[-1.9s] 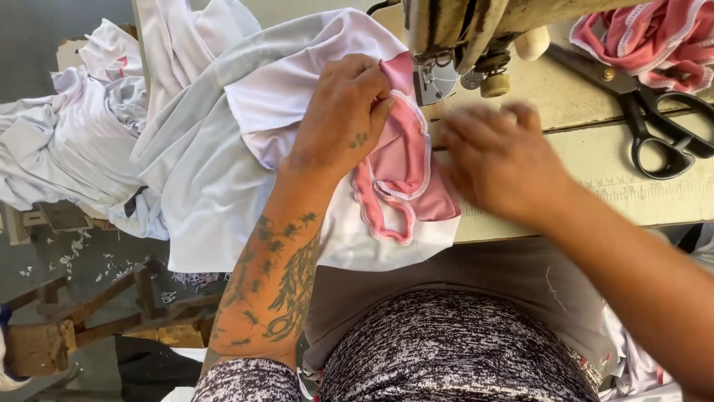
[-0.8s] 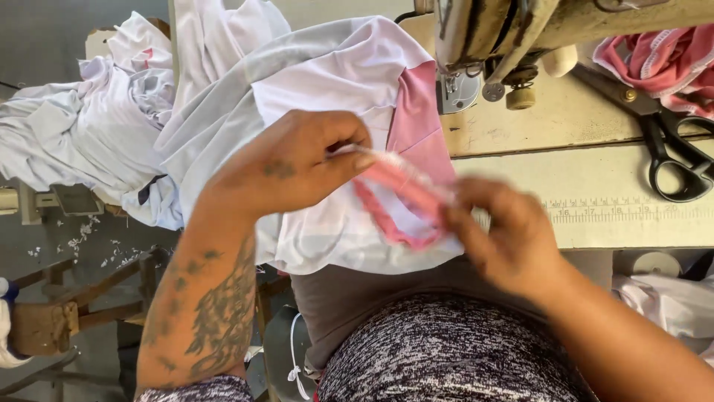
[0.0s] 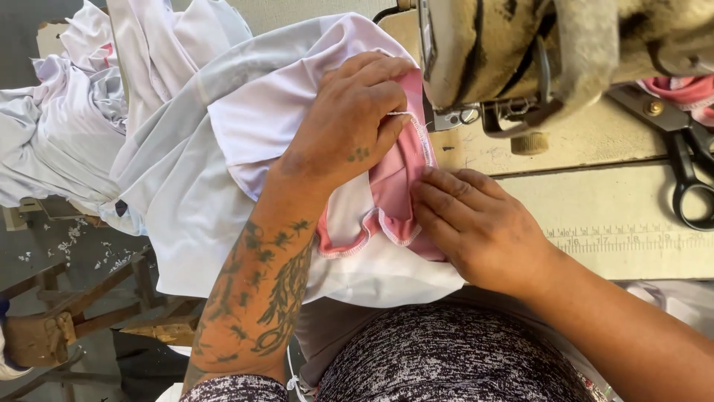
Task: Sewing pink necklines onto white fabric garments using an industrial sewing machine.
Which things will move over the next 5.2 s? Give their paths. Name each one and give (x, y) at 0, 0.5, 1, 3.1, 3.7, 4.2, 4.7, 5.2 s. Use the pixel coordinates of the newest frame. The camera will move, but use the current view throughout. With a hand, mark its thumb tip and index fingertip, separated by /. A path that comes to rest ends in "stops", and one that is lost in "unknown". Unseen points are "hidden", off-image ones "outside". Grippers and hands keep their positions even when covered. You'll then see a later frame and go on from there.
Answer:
white garment with pink panel: (257, 151) (258, 144) (255, 144) (274, 130) (262, 136) (258, 143) (257, 144) (274, 131)
pink neckline band: (399, 190) (399, 190) (404, 183) (429, 136) (430, 134) (427, 133) (425, 130) (409, 109)
left hand: (402, 117)/(391, 117) (404, 114)/(392, 114) (396, 108)/(407, 69) (455, 129)/(445, 53) (461, 131)/(437, 49) (456, 133)/(426, 58) (460, 128)/(429, 46) (457, 132)/(432, 46)
right hand: (430, 224)/(413, 206) (435, 217)/(416, 196) (436, 209)/(421, 194) (659, 202)/outside (543, 97)/(537, 112) (489, 79)/(506, 73) (517, 94)/(505, 78) (482, 71)/(489, 79)

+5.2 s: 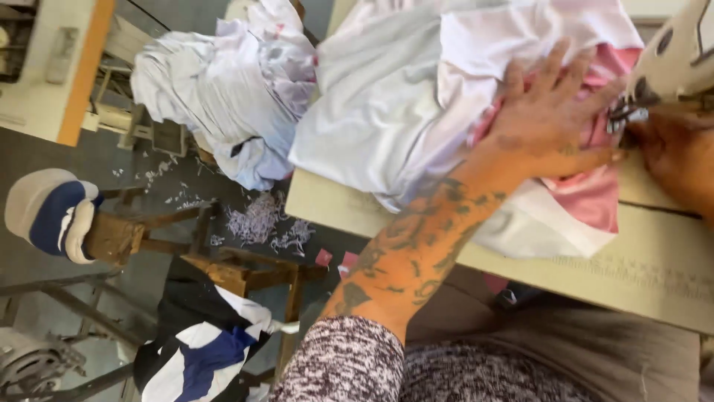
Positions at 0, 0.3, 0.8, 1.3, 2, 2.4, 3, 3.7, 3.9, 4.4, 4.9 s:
white garment with pink panel: (452, 106) (447, 101) (441, 92) (463, 99) (483, 122) (465, 192) (468, 152) (467, 137) (459, 139) (449, 136) (469, 133)
pink neckline band: (591, 117) (587, 136) (566, 116) (586, 89) (586, 152) (600, 123) (560, 107) (599, 151) (578, 153) (565, 137) (589, 164)
left hand: (629, 150)/(628, 74) (637, 146)/(636, 65) (520, 168)/(526, 142) (558, 70)/(561, 35) (595, 322)/(569, 299) (534, 167)/(552, 154) (523, 116)/(483, 102) (560, 220)/(568, 192) (549, 217)/(527, 183) (535, 200)/(544, 192) (565, 263)/(568, 211)
right hand: (637, 122)/(639, 132) (695, 126)/(698, 149) (509, 289)/(520, 281) (539, 341)/(530, 315) (573, 294)/(575, 264) (592, 293)/(589, 284) (604, 294)/(600, 287) (594, 297)/(598, 289) (589, 301)/(594, 289) (586, 298)/(596, 289) (595, 304)/(598, 282)

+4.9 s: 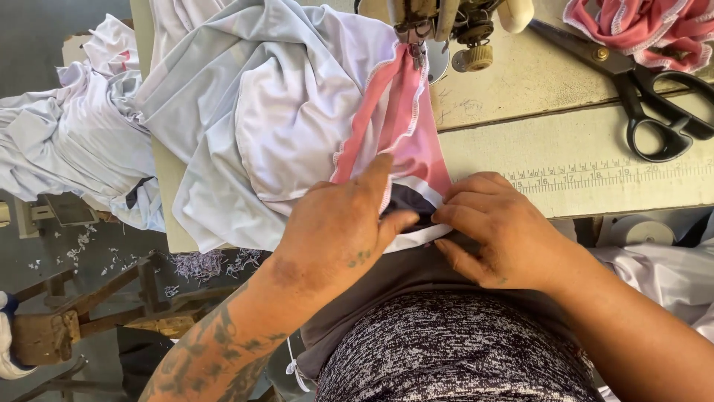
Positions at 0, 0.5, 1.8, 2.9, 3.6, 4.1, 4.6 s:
white garment with pink panel: (279, 123) (275, 123) (274, 119) (273, 118) (274, 112) (269, 103) (246, 60)
pink neckline band: (385, 117) (402, 138) (435, 128) (413, 129) (410, 172) (410, 135) (398, 96)
left hand: (405, 215)/(389, 167) (392, 237)/(399, 215) (449, 242)/(420, 176) (425, 251)/(423, 175) (422, 137)/(427, 122) (410, 136)/(404, 93) (404, 77)/(415, 18)
right hand: (437, 243)/(434, 221) (433, 227)/(431, 211) (472, 154)/(446, 144) (427, 202)/(411, 182) (423, 209)/(410, 189) (421, 199)/(408, 184) (413, 132)/(406, 123)

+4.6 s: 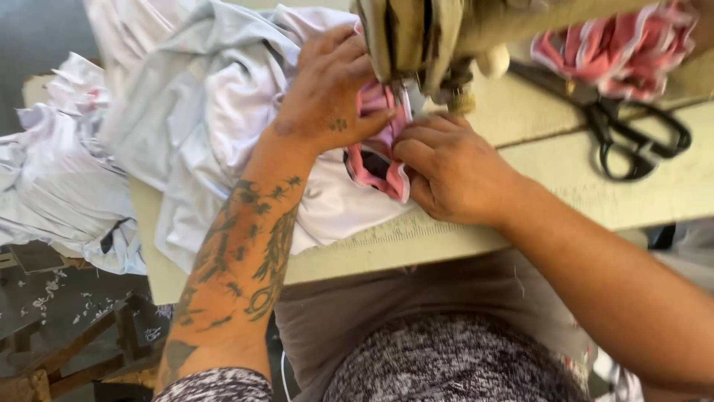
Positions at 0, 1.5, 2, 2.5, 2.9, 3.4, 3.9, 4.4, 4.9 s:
white garment with pink panel: (240, 112) (265, 175) (261, 174) (269, 174) (268, 171) (270, 169) (265, 159) (260, 140) (235, 120)
pink neckline band: (390, 140) (417, 182) (425, 180) (407, 177) (409, 180) (411, 176) (409, 162) (401, 134) (411, 114)
left hand: (395, 121)/(401, 69) (422, 285)/(399, 213) (431, 288)/(401, 218) (441, 286)/(425, 195) (423, 292)/(419, 206) (426, 298)/(421, 206) (406, 179)/(394, 146) (398, 139)/(395, 101) (315, 202)/(322, 163)
right hand: (408, 174)/(400, 165) (469, 217)/(457, 192) (447, 203)/(443, 188) (417, 234)/(412, 221) (423, 241)/(411, 229) (421, 237)/(411, 227) (412, 255)/(410, 224) (414, 193)/(410, 179) (432, 183)/(403, 145)

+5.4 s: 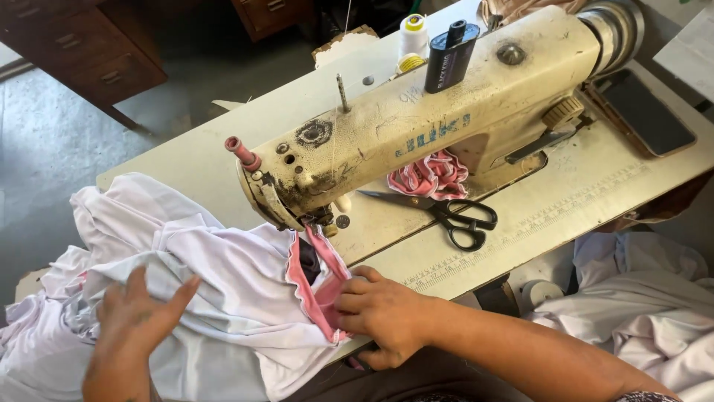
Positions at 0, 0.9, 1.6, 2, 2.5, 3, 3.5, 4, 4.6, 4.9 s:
white garment with pink panel: (201, 290) (229, 284) (228, 289) (202, 294) (202, 287) (209, 290) (206, 287) (214, 289) stops
pink neckline band: (321, 274) (329, 272) (330, 275) (350, 255) (306, 271) (307, 270) (318, 279) (337, 266) (319, 276) (321, 274)
left hand: (208, 275)/(154, 260) (354, 368)/(327, 318) (347, 359)/(335, 316) (332, 332)/(329, 311) (289, 298)/(292, 296) (301, 322)/(310, 331) (334, 348)/(312, 338) (367, 346)/(332, 293) (355, 366)/(333, 291) (361, 368)/(329, 294)
right hand: (356, 360)/(341, 327) (369, 355)/(360, 329) (363, 279)/(341, 277) (367, 271)/(356, 258) (327, 269)/(312, 264) (330, 262)/(307, 256) (344, 302)/(326, 291) (348, 270)/(344, 259) (328, 329)/(320, 315) (329, 330)/(323, 315)

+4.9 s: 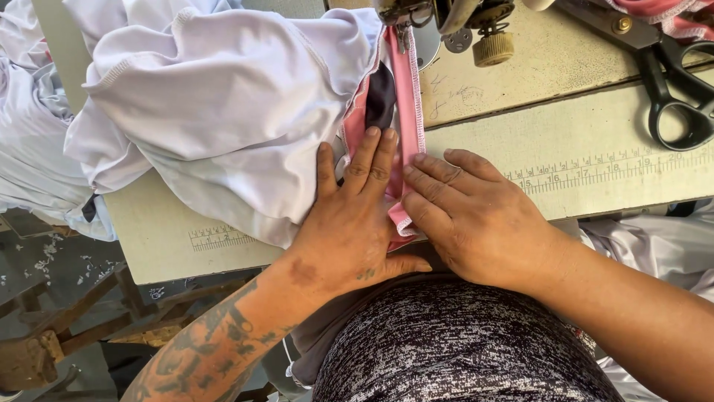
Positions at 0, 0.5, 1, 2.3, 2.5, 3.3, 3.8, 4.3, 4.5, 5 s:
white garment with pink panel: (240, 112) (241, 115) (235, 111) (243, 114) (243, 113) (235, 102) (225, 75) (216, 40) (220, 44) (245, 97)
pink neckline band: (408, 128) (411, 128) (407, 127) (410, 132) (414, 133) (404, 137) (403, 122) (398, 87) (397, 89) (414, 143)
left hand: (435, 268)/(407, 159) (438, 268)/(410, 160) (430, 279)/(419, 205) (421, 276)/(415, 187) (422, 276)/(414, 186) (407, 155)/(401, 91) (406, 113)/(400, 45) (386, 80)/(380, 37) (298, 180)/(291, 158) (403, 271)/(355, 195)
right hand: (415, 222)/(405, 195) (407, 230)/(407, 196) (419, 210)/(403, 189) (423, 224)/(412, 208) (422, 224)/(413, 209) (400, 258)/(404, 214) (407, 202)/(406, 168) (416, 144)/(408, 110) (424, 166)/(396, 102) (448, 277)/(435, 241)

